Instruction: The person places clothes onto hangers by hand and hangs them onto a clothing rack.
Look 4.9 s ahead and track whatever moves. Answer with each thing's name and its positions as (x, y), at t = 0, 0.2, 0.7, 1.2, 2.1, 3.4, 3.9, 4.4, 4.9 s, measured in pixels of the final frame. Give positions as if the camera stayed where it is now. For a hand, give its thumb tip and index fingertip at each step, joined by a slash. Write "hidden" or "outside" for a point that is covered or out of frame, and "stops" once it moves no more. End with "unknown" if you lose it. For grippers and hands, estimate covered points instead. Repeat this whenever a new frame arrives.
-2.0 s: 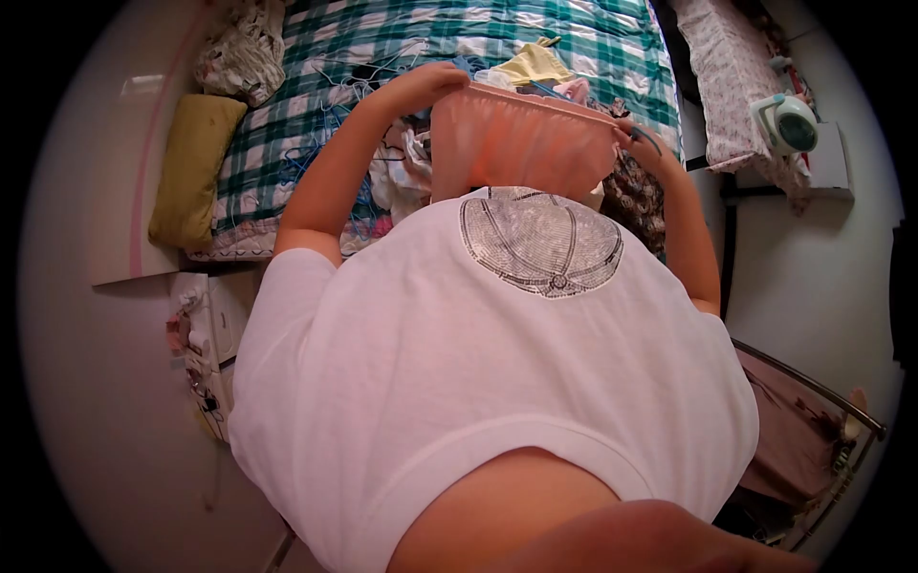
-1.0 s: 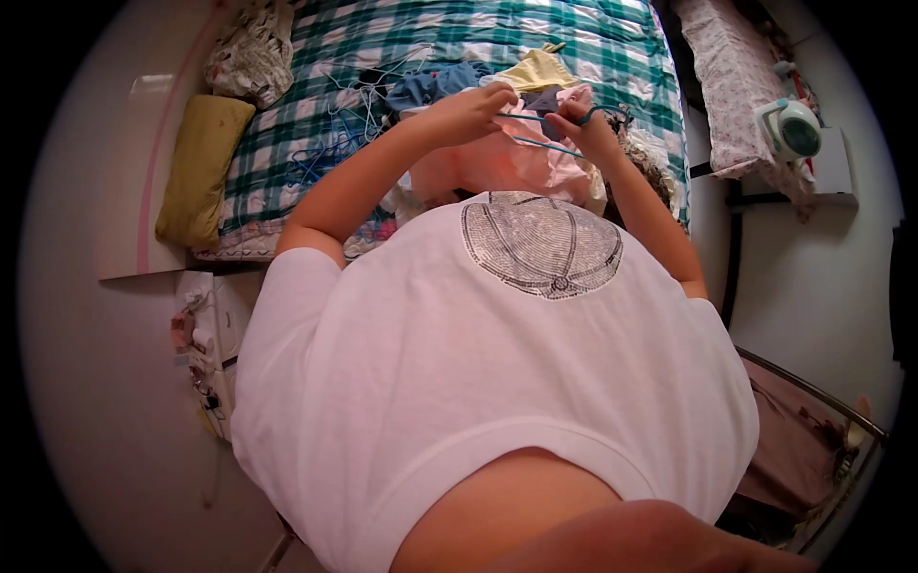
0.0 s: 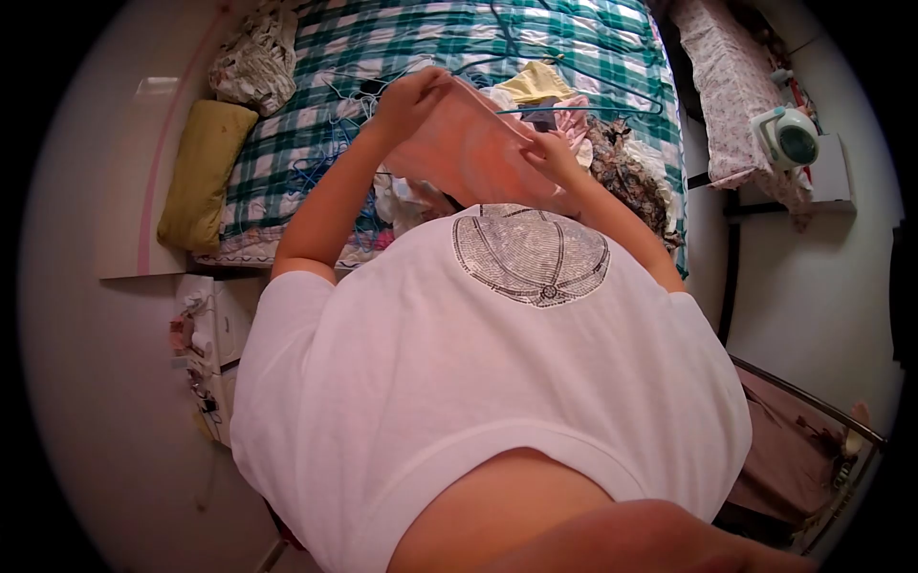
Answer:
pale pink top: (466, 150) (465, 154) (468, 173) (479, 170) (529, 256) (600, 571) outside outside outside
light blue hanger: (538, 79) (492, 86) (484, 127) (507, 132) (585, 240) outside outside outside outside
left hand: (445, 86)/(445, 76) (410, 99)/(408, 95) (424, 138)/(422, 132) (442, 137)/(442, 127) (514, 175)/(520, 162) (645, 525)/(652, 517) outside outside outside
right hand: (525, 154)/(524, 141) (548, 154)/(554, 149) (556, 157)/(559, 144) (575, 169)/(579, 161) (608, 319)/(618, 332) outside outside/(654, 572) outside outside

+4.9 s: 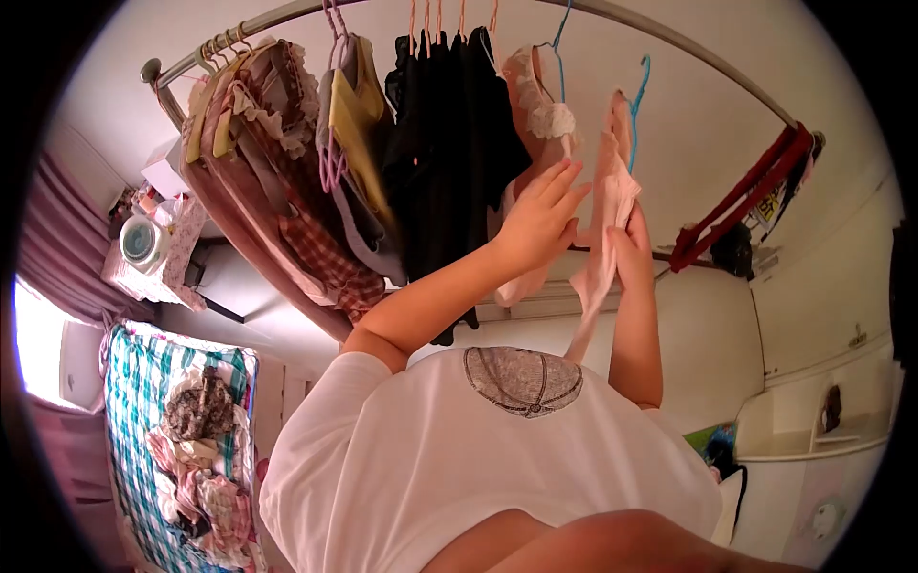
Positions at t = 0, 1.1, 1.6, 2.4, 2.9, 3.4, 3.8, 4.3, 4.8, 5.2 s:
pale pink top: (608, 215) (603, 174) (562, 174) (415, 356) hidden hidden hidden hidden hidden hidden
light blue hanger: (635, 117) (593, 52) (581, 49) hidden hidden hidden hidden hidden hidden hidden
left hand: (569, 215)/(588, 188) (572, 187)/(586, 158) (537, 235)/(550, 196) (259, 449)/(228, 432) (211, 501)/(191, 499) (178, 496)/(165, 497) (177, 508)/(167, 508) (172, 495)/(165, 491) (173, 483)/(169, 481) (175, 484)/(172, 480)
right hand: (612, 228)/(622, 188) (599, 124)/(587, 101) (553, 197)/(576, 161) (272, 423)/(252, 382) (216, 456)/(193, 433) (172, 461)/(154, 447) (164, 475)/(151, 460) (162, 476)/(151, 462) (180, 438)/(169, 426) (180, 429)/(174, 423)

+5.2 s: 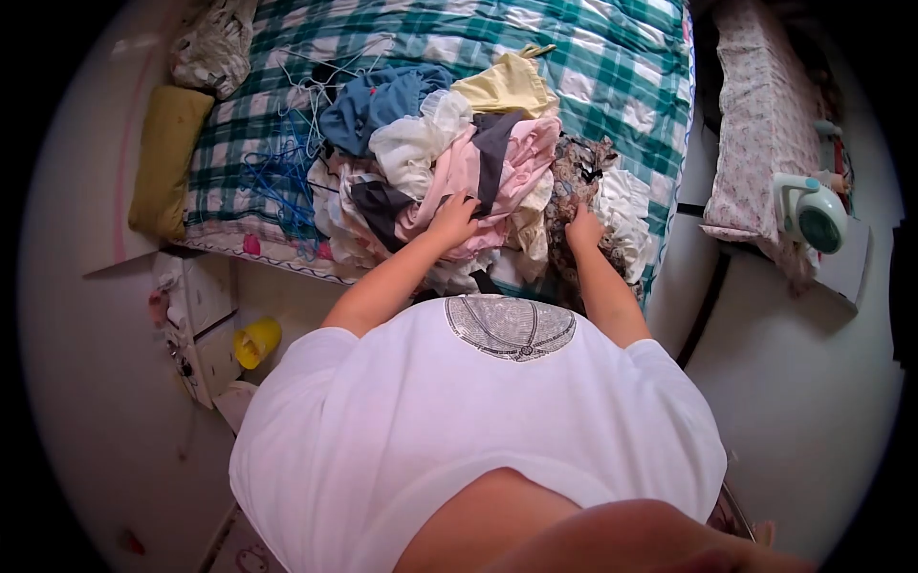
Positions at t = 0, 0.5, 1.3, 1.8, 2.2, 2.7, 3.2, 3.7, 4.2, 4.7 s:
brown patterned strap dress: (581, 193) (554, 213) (495, 233) (503, 218) (488, 225) (478, 232) (424, 246) (406, 238) (418, 237) (417, 238)
left hand: (474, 222)/(476, 202) (506, 253)/(507, 219) (467, 198)/(479, 190) (461, 246)/(478, 225) (457, 241)/(455, 220) (403, 235)/(405, 218) (358, 258)/(359, 236) (323, 211)/(327, 209) (342, 182)/(343, 178) (327, 176)/(327, 176)
right hand: (569, 225)/(579, 208) (545, 230)/(554, 219) (520, 297)/(525, 281) (539, 239)/(516, 207) (530, 254)/(547, 220) (575, 247)/(584, 239) (447, 267)/(465, 222) (384, 227)/(388, 205) (422, 234)/(427, 222) (417, 236)/(422, 222)

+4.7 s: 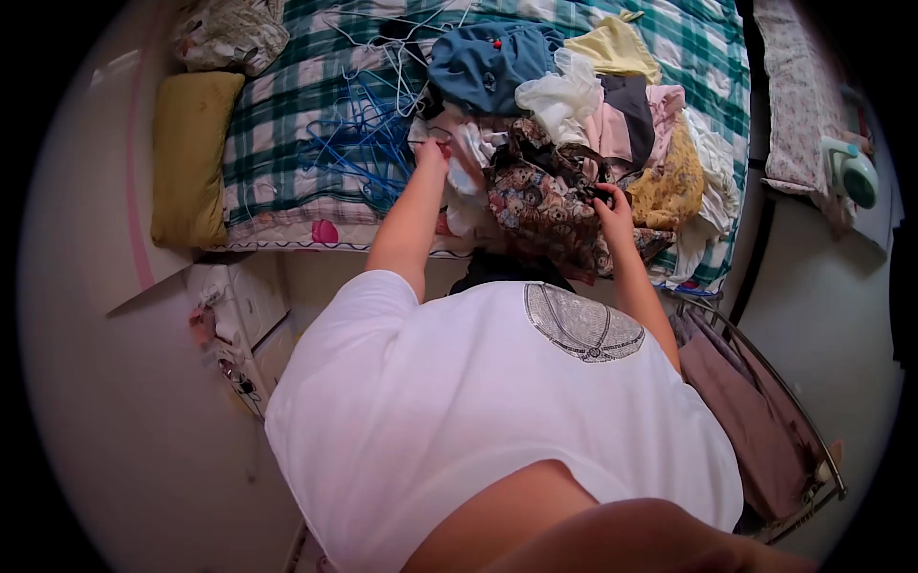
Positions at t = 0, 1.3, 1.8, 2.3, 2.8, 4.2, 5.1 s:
brown patterned strap dress: (548, 201) (545, 204) (540, 205) (540, 200) (543, 197) (593, 230) (579, 227)
dark blue hanger: (402, 143) (397, 132) (381, 140) (395, 131) (396, 124) (664, 189) (637, 189)
left hand: (440, 138)/(440, 138) (431, 140)/(420, 137) (405, 145)/(403, 146) (412, 121)/(421, 125) (414, 108)/(424, 114) (566, 170)/(569, 186) (554, 142)/(550, 134)
right hand: (594, 198)/(596, 184) (584, 206)/(583, 192) (582, 204)/(581, 190) (585, 204)/(585, 190) (585, 201)/(585, 188) (739, 175)/(721, 191) (686, 191)/(677, 198)

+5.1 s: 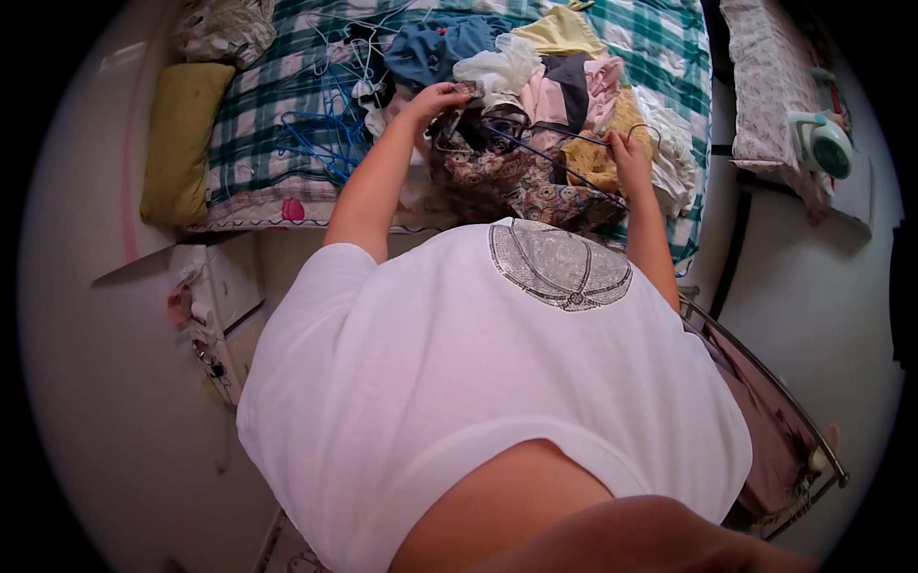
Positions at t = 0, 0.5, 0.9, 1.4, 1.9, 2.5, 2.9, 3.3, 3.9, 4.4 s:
brown patterned strap dress: (502, 175) (492, 174) (485, 171) (485, 176) (499, 180) (499, 176) (489, 161) (482, 165) (536, 156) (544, 162)
dark blue hanger: (574, 150) (561, 138) (551, 126) (568, 134) (565, 113) (535, 98) (497, 57) (456, 53) (494, 31) (506, 49)
left hand: (470, 96)/(471, 93) (463, 77)/(483, 54) (481, 96)/(494, 76) (498, 113)/(501, 98) (489, 95)/(471, 89) (473, 88)/(459, 82) (403, 99)/(397, 98) (370, 111)/(365, 110) (384, 70)/(379, 70) (377, 74)/(371, 72)
right hand: (609, 133)/(602, 142) (602, 124)/(589, 131) (607, 107)/(591, 111) (623, 114)/(605, 116) (622, 83)/(603, 85) (586, 85)/(595, 69) (530, 121)/(532, 126) (539, 104)/(539, 110) (682, 126)/(683, 113) (710, 143)/(709, 116)

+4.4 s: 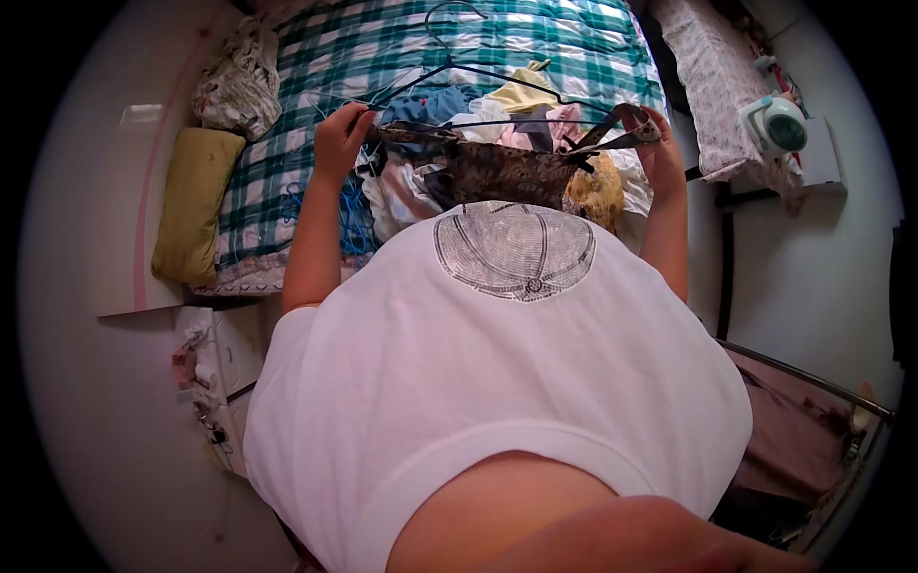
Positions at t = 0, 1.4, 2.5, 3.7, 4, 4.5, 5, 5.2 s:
brown patterned strap dress: (509, 172) (494, 191) (563, 184) (613, 298) (614, 320) (655, 419) (613, 502) (613, 530)
dark blue hanger: (466, 86) (495, 91) (640, 70) (744, 348) (725, 400) (726, 492) (688, 546) (671, 557)
left hand: (372, 111)/(368, 113) (392, 102)/(385, 101) (500, 144)/(520, 108) (572, 270)/(594, 242) (590, 290)/(599, 279) (649, 386)/(665, 368) (632, 467)/(651, 461) (647, 494)/(672, 498)
right hand: (647, 128)/(641, 108) (615, 123)/(603, 106) (723, 132)/(717, 142) (717, 390)/(705, 394) (685, 444)/(678, 442) (685, 519)/(682, 513) outside/(645, 571) outside

